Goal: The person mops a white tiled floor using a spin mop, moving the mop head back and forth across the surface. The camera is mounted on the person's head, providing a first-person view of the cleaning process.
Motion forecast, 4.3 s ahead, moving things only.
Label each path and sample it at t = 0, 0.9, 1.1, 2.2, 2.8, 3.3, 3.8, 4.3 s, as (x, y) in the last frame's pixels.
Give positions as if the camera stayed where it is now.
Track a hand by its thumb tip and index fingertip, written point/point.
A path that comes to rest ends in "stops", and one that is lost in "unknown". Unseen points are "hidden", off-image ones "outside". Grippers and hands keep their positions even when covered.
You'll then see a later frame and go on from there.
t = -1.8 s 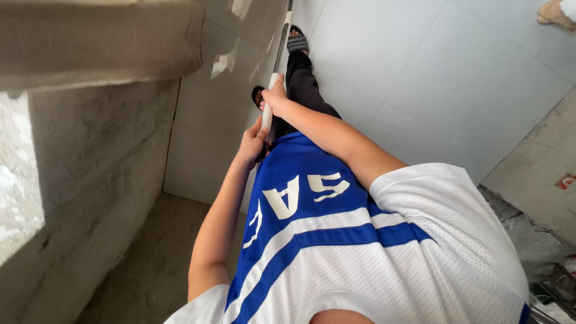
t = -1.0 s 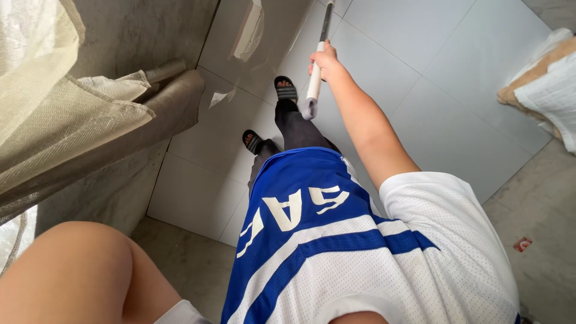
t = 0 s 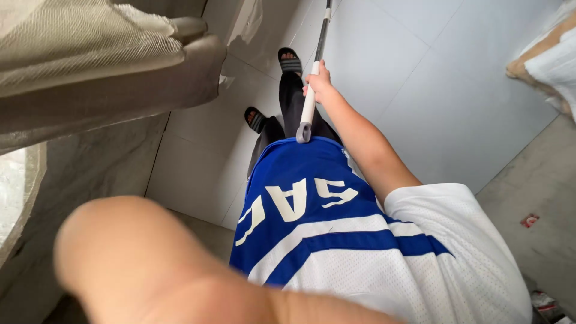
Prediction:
spin mop with metal pole and green head: (321, 43) (327, 32) outside (327, 23) (301, 71) outside outside (356, 9)
left hand: (301, 129)/(306, 112) (316, 115)/(304, 92) (332, 63)/(324, 45) (285, 99)/(283, 78) (265, 150)/(262, 126) (351, 54)/(346, 37) outside (306, 74)/(306, 56)
right hand: (305, 79)/(323, 60) (301, 73)/(319, 57) (321, 34)/(340, 19) (286, 64)/(303, 58) (258, 111)/(282, 93) (348, 23)/(368, 10) outside (309, 38)/(318, 42)

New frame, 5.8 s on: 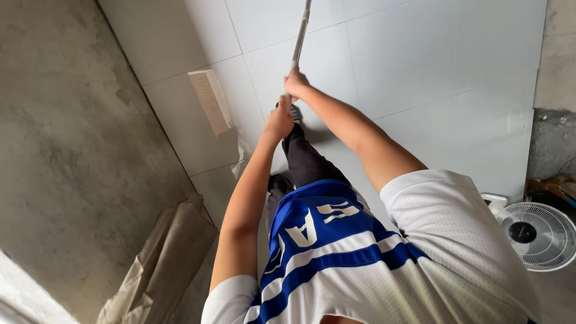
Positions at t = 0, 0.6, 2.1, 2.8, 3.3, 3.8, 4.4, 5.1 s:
spin mop with metal pole and green head: (300, 40) (316, 36) (309, 150) outside outside (331, 86) (285, 196) (315, 84)
left hand: (287, 116)/(284, 96) (307, 85)/(301, 65) (288, 223)/(280, 203) (375, 65)/(370, 56) (385, 29)/(378, 22) (310, 161)/(303, 144) (294, 291)/(280, 269) (333, 148)/(318, 136)
right hand: (281, 79)/(292, 71) (308, 55)/(304, 47) (283, 188)/(287, 188) (361, 44)/(377, 28) (384, 15)/(377, 19) (297, 140)/(301, 121) (272, 252)/(277, 234) (316, 126)/(323, 101)

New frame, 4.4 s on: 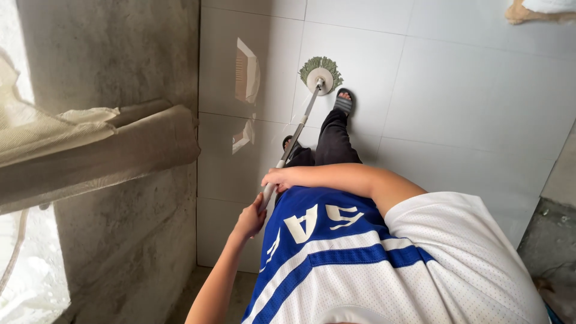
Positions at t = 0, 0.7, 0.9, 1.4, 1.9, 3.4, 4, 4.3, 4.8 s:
spin mop with metal pole and green head: (298, 132) (366, 51) (370, 31) (328, 89) (284, 178) outside (212, 76) (216, 145) (219, 174)
left hand: (270, 213)/(265, 191) (359, 109)/(349, 98) (365, 88)/(355, 80) (327, 158)/(320, 151) (304, 248)/(303, 239) (233, 31)/(230, 24) (233, 145)/(230, 139) (236, 220)/(232, 211) (231, 254)/(228, 243)
right hand: (259, 185)/(268, 178) (347, 96)/(362, 79) (354, 78)/(361, 64) (319, 136)/(331, 111) (291, 232)/(289, 197) (228, 23)/(232, 16) (217, 139)/(229, 113) (225, 212)/(237, 199) (237, 234)/(231, 230)

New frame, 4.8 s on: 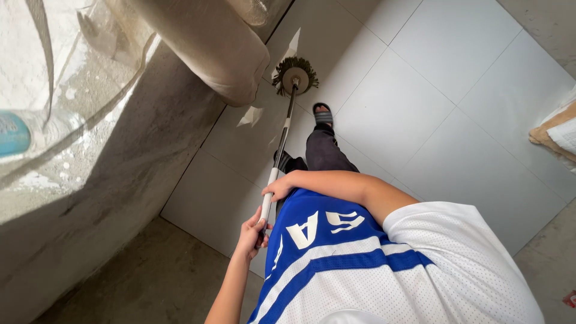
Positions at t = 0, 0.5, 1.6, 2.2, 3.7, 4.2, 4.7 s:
spin mop with metal pole and green head: (284, 137) (318, 54) outside (273, 68) (358, 11) (313, 86) (271, 168)
left hand: (264, 218)/(261, 206) (292, 125)/(289, 116) (326, 5)/(322, 2) (246, 142)/(244, 132) (337, 58)/(334, 53) (282, 153)/(279, 148) (234, 252)/(233, 242)
right hand: (271, 202)/(262, 196) (301, 122)/(292, 101) (340, 20)/outside (261, 139)/(254, 130) (345, 62)/(333, 50) (292, 145)/(284, 134) (253, 227)/(245, 220)

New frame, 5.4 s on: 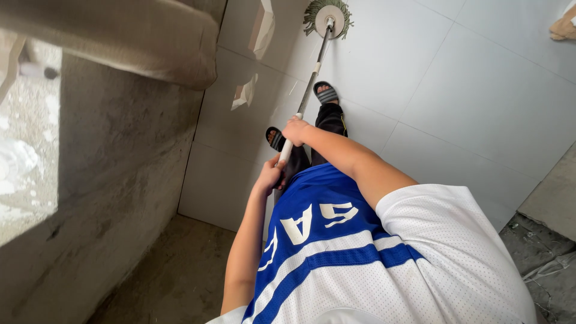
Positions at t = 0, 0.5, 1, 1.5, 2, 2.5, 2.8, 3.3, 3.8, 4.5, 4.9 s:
spin mop with metal pole and green head: (310, 87) (370, 19) outside (337, 81) (306, 134) (334, 105) (372, 68) (409, 16) (384, 72) (349, 152) (362, 135)
left hand: (285, 160)/(283, 155) (352, 85)/(351, 93) (363, 64)/(365, 75) (315, 153)/(318, 165) (285, 209)/(285, 217) (310, 174)/(306, 184) (346, 137)/(342, 146) (382, 80)/(379, 95) (353, 143)/(349, 153) (324, 228)/(321, 236) (333, 203)/(329, 212)
right hand: (295, 142)/(290, 137) (348, 66)/(345, 66) (367, 52)/(358, 47) (322, 133)/(316, 131) (298, 188)/(289, 182) (319, 161)/(309, 150) (350, 124)/(341, 112) (378, 76)/(371, 63) (364, 133)/(357, 122) (332, 206)/(322, 203) (347, 186)/(337, 182)

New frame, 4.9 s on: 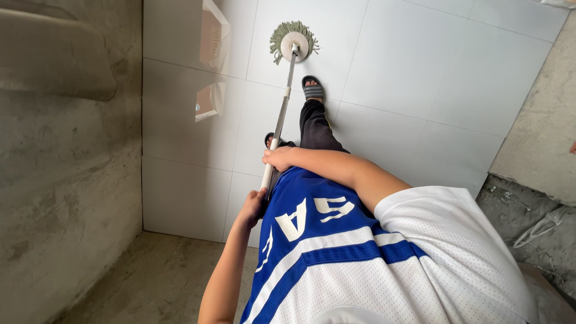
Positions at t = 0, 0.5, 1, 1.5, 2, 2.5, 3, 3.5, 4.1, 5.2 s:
spin mop with metal pole and green head: (283, 112) (330, 15) outside (332, 50) (304, 145) (312, 133) (368, 47) outside (380, 61) (360, 147)
left hand: (265, 186)/(265, 196) (313, 84)/(315, 102) (341, 43)/(335, 60) (315, 123)/(315, 136) (294, 226)/(294, 238) (298, 212)/(297, 224) (353, 119)/(350, 137) (395, 42)/(386, 61) (365, 130)/(360, 144) (352, 214)/(344, 226)
right hand: (277, 167)/(268, 165) (324, 72)/(311, 63) (353, 38)/(338, 21) (328, 112)/(316, 106) (300, 206)/(291, 205) (304, 195)/(293, 194) (358, 110)/(345, 103) (399, 41)/(390, 30) (369, 123)/(356, 111) (353, 203)/(339, 195)

